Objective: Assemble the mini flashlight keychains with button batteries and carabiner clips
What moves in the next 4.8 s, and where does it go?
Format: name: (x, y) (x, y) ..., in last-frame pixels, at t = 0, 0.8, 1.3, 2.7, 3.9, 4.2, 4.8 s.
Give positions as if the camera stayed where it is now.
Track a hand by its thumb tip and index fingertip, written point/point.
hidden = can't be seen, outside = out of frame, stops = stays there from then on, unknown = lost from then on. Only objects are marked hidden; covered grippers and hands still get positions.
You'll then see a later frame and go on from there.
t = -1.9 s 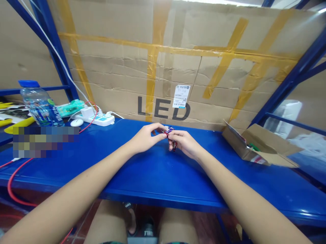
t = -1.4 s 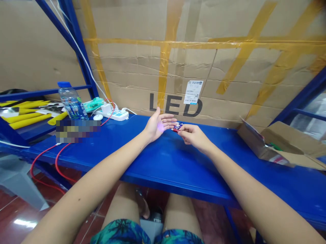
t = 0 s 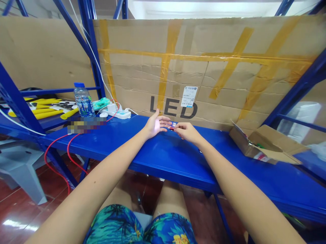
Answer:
red mini flashlight with carabiner: (173, 129) (173, 128) (173, 128) (177, 118) (176, 121) stops
left hand: (158, 108)/(170, 120) (159, 108)/(171, 121) (159, 108)/(171, 121) (173, 117)/(174, 117) (174, 123)/(176, 122) (173, 125)/(175, 123) (173, 127)/(175, 125)
right hand: (175, 131)/(176, 132) (177, 129)/(176, 131) (177, 127)/(177, 131) (183, 123)/(180, 120) (180, 123)/(174, 123) (177, 123)/(175, 125) (176, 125)/(175, 126)

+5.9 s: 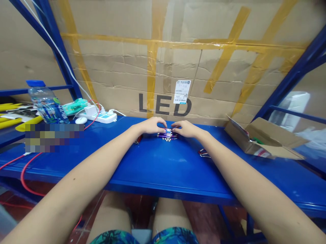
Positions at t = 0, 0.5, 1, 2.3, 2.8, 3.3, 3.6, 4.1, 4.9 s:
red mini flashlight: (139, 140) (139, 140) (139, 140) (139, 140) (139, 140) (139, 141) (141, 141) (158, 135) (184, 127)
left hand: (165, 131)/(167, 129) (168, 138)/(170, 131) (165, 137)/(169, 129) (141, 132)/(144, 131) (140, 132)/(145, 133) (146, 132)/(152, 133) (147, 133)/(152, 134) (149, 135)/(153, 134) (167, 140)/(171, 144)
right hand: (173, 130)/(170, 127) (173, 136)/(173, 133) (171, 136)/(173, 133) (175, 129)/(172, 128) (160, 136)/(156, 138) (139, 147)/(137, 139) (140, 144)/(144, 143) (149, 148)/(150, 148) (185, 130)/(183, 131)

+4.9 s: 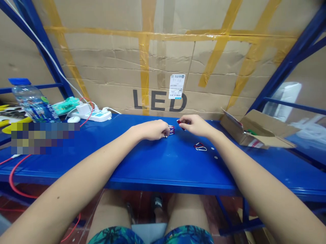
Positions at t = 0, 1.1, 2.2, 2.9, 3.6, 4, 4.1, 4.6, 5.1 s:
red mini flashlight: (179, 123) (176, 133) (177, 133) (176, 135) (176, 133) stops
left hand: (162, 136)/(167, 140) (166, 140)/(166, 142) (170, 132)/(173, 134) (163, 138)/(164, 139) (170, 131)/(172, 134) (158, 139)/(161, 141) (159, 138)/(161, 141) (173, 132)/(174, 133) (172, 131)/(173, 129)
right hand: (180, 125)/(179, 126) (179, 136)/(176, 134) (180, 137)/(175, 136) (179, 137)/(174, 136) (179, 137)/(176, 136) (178, 137)/(174, 136) (177, 138)/(174, 136) (178, 137)/(175, 137) (176, 136)/(173, 135)

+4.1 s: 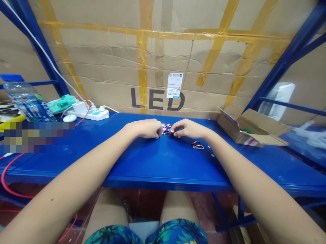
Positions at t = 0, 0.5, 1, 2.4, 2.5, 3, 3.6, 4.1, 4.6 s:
red mini flashlight: (172, 132) (172, 132) (172, 130) (158, 113) (162, 116) (165, 119) (167, 123) (167, 126) (165, 126)
small flashlight end cap: hidden hidden hidden (170, 114) (170, 115) (168, 119) (169, 123) stops
left hand: (157, 136)/(159, 139) (171, 131)/(172, 131) (169, 129)/(170, 127) (161, 115)/(162, 114) (165, 119)/(166, 118) (166, 120)/(167, 120) (167, 123)/(166, 124) (168, 125)/(167, 126) (169, 126)/(165, 126)
right hand: (175, 136)/(171, 134) (175, 136)/(173, 135) (174, 134)/(170, 133) (172, 115)/(172, 115) (172, 115)/(172, 115) (169, 120)/(170, 121) (174, 125)/(173, 131) (171, 128)/(174, 132) (174, 126)/(172, 132)

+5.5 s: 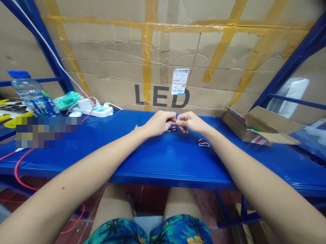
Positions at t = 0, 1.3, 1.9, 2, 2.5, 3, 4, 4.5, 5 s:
red carabiner clip: (201, 141) (202, 141) (184, 134) (181, 133) (181, 123) (180, 120) (182, 117) hidden hidden
left hand: (174, 122)/(174, 125) (169, 117)/(171, 116) (169, 118)/(172, 117) (171, 118)/(172, 117) (179, 122)/(176, 125) (176, 118)/(172, 121) (169, 118)/(170, 117) (175, 120)/(178, 118) (155, 90)/(171, 98)
right hand: (174, 123)/(181, 127) (198, 134)/(206, 138) (187, 140)/(184, 141) (184, 137)/(183, 139) (179, 121)/(182, 123) (175, 116)/(183, 116) (182, 115)/(184, 117) (176, 118)/(176, 124) (175, 116)/(183, 123)

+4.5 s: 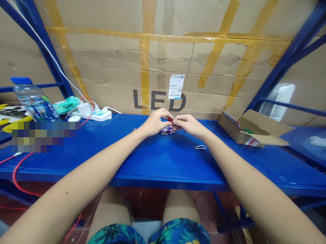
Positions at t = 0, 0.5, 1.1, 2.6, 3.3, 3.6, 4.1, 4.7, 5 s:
left hand: (172, 124)/(175, 122) (152, 96)/(167, 102) (157, 97)/(171, 109) (150, 95)/(164, 106) (154, 97)/(167, 107) (156, 96)/(168, 107) (159, 97)/(169, 109) (158, 98)/(169, 111) (157, 98)/(169, 112)
right hand: (173, 122)/(173, 128) (172, 119)/(179, 126) (172, 121)/(178, 127) (173, 117)/(177, 124) (177, 117)/(179, 123) (176, 116)/(178, 123) (177, 116)/(179, 123) (176, 118)/(177, 125) (175, 118)/(177, 125)

